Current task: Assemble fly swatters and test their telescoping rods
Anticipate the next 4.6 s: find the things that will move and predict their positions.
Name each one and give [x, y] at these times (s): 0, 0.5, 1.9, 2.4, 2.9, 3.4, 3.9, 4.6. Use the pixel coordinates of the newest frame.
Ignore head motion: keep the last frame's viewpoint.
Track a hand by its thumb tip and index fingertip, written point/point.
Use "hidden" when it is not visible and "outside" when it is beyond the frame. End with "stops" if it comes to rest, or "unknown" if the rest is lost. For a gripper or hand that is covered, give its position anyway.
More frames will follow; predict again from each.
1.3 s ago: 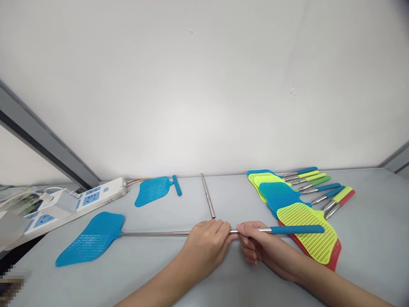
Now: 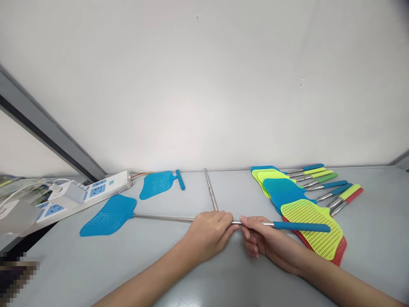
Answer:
blue fly swatter with extended telescoping rod: [204, 221] [200, 222] [208, 222] [217, 219] [213, 215] [206, 214] [208, 213] [213, 215]
left hand: [235, 227]/[227, 231] [235, 226]/[227, 232] [238, 229]/[216, 232] [237, 225]/[214, 228] [234, 220]/[211, 225] [234, 220]/[213, 224] stops
right hand: [244, 216]/[251, 237] [245, 215]/[253, 238] [251, 220]/[269, 236] [256, 218]/[277, 238] [257, 213]/[275, 233] [254, 211]/[272, 228] [253, 211]/[270, 230] [251, 211]/[267, 230]

